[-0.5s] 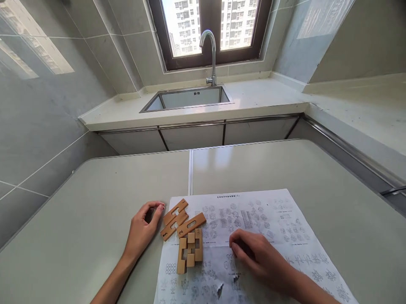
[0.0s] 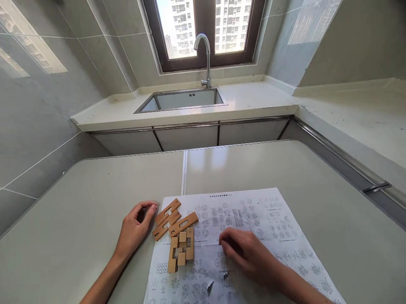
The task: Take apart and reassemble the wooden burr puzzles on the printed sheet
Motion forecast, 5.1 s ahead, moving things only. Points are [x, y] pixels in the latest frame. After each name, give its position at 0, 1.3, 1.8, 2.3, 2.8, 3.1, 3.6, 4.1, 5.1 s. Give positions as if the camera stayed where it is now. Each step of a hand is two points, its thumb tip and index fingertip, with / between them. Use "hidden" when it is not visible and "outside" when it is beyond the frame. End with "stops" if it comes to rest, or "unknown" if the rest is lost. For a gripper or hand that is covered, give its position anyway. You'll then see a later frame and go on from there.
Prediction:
flat notched wooden slat marked 3: [167, 211] [167, 211] [167, 211] [176, 209] [180, 206] [190, 202] [226, 211] [220, 213] [221, 220]
flat wooden slat with C-shaped notch: [166, 225] [166, 225] [166, 225] [174, 221] [178, 217] [188, 212] [220, 223] [209, 224] [223, 233]
flat wooden slat with oval slot: [183, 224] [183, 224] [183, 224] [183, 222] [186, 220] [196, 216] [220, 231] [220, 230] [231, 238]
light wooden block with wide notch: [173, 254] [173, 254] [173, 254] [173, 254] [173, 254] [173, 254] [173, 254] [179, 251] [163, 248]
left hand: [157, 205]/[157, 206] [172, 217]/[170, 213] [185, 224]/[173, 216] [182, 222]/[169, 226] [182, 221]/[172, 222] [193, 218]/[183, 217] [228, 231]/[222, 215] [198, 247]/[195, 223] [211, 232]/[209, 231]
right hand: [224, 243]/[223, 250] [224, 247]/[222, 252] [226, 249]/[224, 257] [226, 250]/[225, 259] [226, 249]/[226, 259] [226, 248]/[227, 258] [234, 233]/[230, 234] [223, 244]/[214, 224] [235, 243]/[234, 231]

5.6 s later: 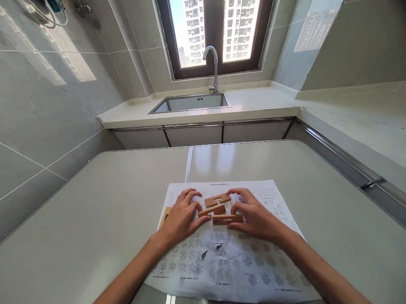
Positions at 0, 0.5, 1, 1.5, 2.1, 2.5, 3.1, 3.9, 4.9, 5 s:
flat wooden slat with C-shaped notch: [212, 211] [219, 207] [216, 206] [216, 206] [216, 207] [215, 208] [215, 208] [214, 209] stops
flat wooden slat with oval slot: [228, 220] [240, 191] [226, 194] [227, 194] [224, 197] [224, 198] [223, 198] [222, 199] [219, 202] [219, 202]
left hand: [208, 218]/[201, 216] [211, 210]/[207, 221] [212, 211]/[211, 216] [213, 210]/[210, 218] [213, 211]/[209, 219] [213, 212]/[209, 219] [213, 212]/[209, 219] [214, 214]/[209, 220] stops
right hand: [230, 224]/[234, 218] [240, 192]/[242, 200] [232, 198]/[221, 196] [232, 205]/[223, 187] [231, 208]/[222, 190] [231, 209]/[221, 190] [230, 210]/[221, 190] [230, 210]/[219, 191] [230, 213]/[217, 195] [228, 213]/[217, 194]

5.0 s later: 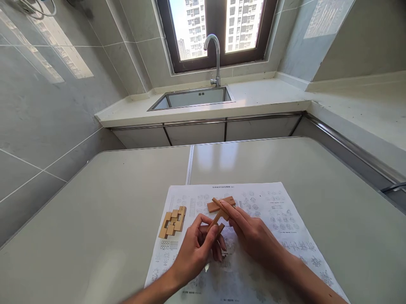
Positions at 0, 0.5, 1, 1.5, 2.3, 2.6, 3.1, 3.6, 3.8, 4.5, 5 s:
flat notched wooden slat marked 3: [221, 203] [221, 203] [221, 203] [221, 203] [221, 203] [221, 203] [221, 203] [221, 203] [221, 203] [226, 204] [244, 200]
flat wooden slat with C-shaped notch: [217, 220] [217, 220] [217, 223] [218, 223] [218, 224] [218, 225] [222, 229] [217, 224] [209, 218] [210, 216] [209, 214]
flat wooden slat with oval slot: [223, 209] [224, 211] [223, 213] [223, 214] [223, 214] [223, 215] [219, 221] [218, 218] [209, 212] [210, 210] [210, 207]
left hand: [220, 224]/[214, 231] [220, 224]/[215, 233] [224, 227]/[217, 234] [224, 228]/[219, 234] [224, 230]/[217, 236] [224, 230]/[216, 237] [222, 228]/[225, 234] [216, 222]/[220, 229] [209, 216]/[214, 223] [209, 214]/[216, 218] [208, 212]/[217, 216]
right hand: [234, 221]/[221, 201] [233, 224]/[218, 206] [235, 225]/[220, 206] [234, 225]/[221, 205] [231, 224]/[218, 208] [231, 224]/[218, 209] [231, 229]/[217, 214] [232, 222]/[227, 202] [232, 216]/[226, 197] [234, 208]/[230, 208] [244, 192]/[242, 206]

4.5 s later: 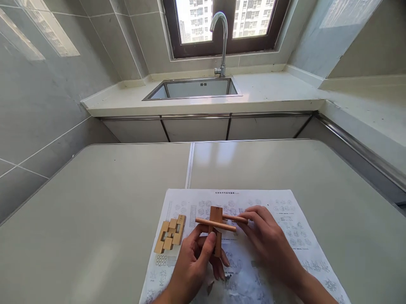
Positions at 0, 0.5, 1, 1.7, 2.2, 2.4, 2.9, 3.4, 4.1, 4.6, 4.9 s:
flat notched wooden slat marked 3: [235, 219] [260, 220] [247, 229] [240, 233] [233, 225] [232, 225] [227, 226] [219, 236] [241, 209] [270, 195] [271, 194]
flat wooden slat with C-shaped notch: [216, 231] [215, 229] [221, 236] [226, 242] [219, 238] [219, 238] [224, 239] [227, 245] [240, 211] [270, 200] [270, 199]
flat wooden slat with oval slot: [216, 225] [216, 221] [221, 226] [222, 228] [217, 227] [217, 227] [221, 231] [232, 239] [240, 206] [270, 198] [271, 197]
left hand: [216, 231]/[222, 233] [216, 230]/[223, 229] [218, 234]/[228, 235] [223, 238]/[238, 246] [218, 232]/[223, 248] [218, 232]/[224, 248] [222, 244]/[230, 251] [225, 259]/[227, 271] [215, 236]/[218, 259] [220, 243]/[215, 258] [228, 254]/[222, 266]
right hand: [243, 221]/[238, 221] [258, 206]/[252, 220] [249, 226]/[234, 230] [247, 232]/[232, 231] [243, 226]/[237, 228] [242, 226]/[239, 231] [239, 228]/[238, 235] [236, 237]/[237, 242] [246, 218]/[247, 238] [270, 199]/[265, 202] [271, 198]/[264, 199]

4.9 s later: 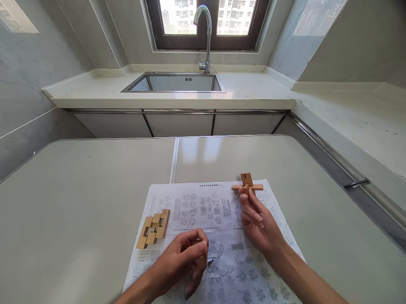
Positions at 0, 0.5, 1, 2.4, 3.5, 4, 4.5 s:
light wooden block with wide notch: [144, 232] [144, 232] [157, 228] [192, 248] [197, 242] [196, 243] [197, 245]
light notched wooden block marked 1: [154, 229] [158, 227] [162, 225] [201, 249] [208, 241] [203, 249] [202, 252]
light notched wooden block marked 2: [163, 224] [165, 222] [167, 220] [208, 234] hidden hidden hidden
left hand: [209, 243]/[203, 255] [192, 230]/[193, 227] [174, 227]/[183, 204] [193, 269]/[199, 233] [205, 258]/[197, 230] [204, 259]/[197, 238] [207, 259]/[200, 242]
right hand: [248, 189]/[243, 190] [229, 203]/[226, 205] [229, 203]/[227, 206] [212, 249]/[206, 221] [200, 270]/[209, 227] [192, 283]/[207, 234] [187, 283]/[208, 237]

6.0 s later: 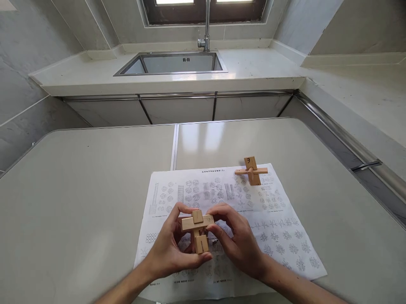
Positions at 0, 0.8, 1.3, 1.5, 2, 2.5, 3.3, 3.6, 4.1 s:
light wooden block with wide notch: [197, 222] [197, 222] [186, 207] [184, 206] [186, 206] [185, 205] [189, 209] [189, 210] [195, 215]
light notched wooden block marked 1: [200, 232] [200, 232] [188, 215] [186, 213] [189, 213] [188, 211] [191, 216] [191, 217] [198, 223]
light notched wooden block marked 2: hidden hidden [205, 231] [205, 230] [217, 207] [215, 207] [211, 212] [209, 217] [210, 226]
left hand: [210, 260]/[191, 223] [211, 256]/[194, 221] [202, 229]/[182, 209] [202, 225]/[181, 206] [203, 224]/[184, 205] [202, 221]/[184, 204] [204, 234]/[187, 206] [205, 237]/[188, 207] [209, 244]/[194, 209]
right hand: [209, 225]/[207, 220] [209, 223]/[207, 220] [201, 240]/[202, 210] [202, 249]/[201, 213] [209, 225]/[213, 192] [216, 210]/[208, 209] [212, 211]/[208, 215] [216, 207]/[212, 231] [210, 215]/[198, 214]

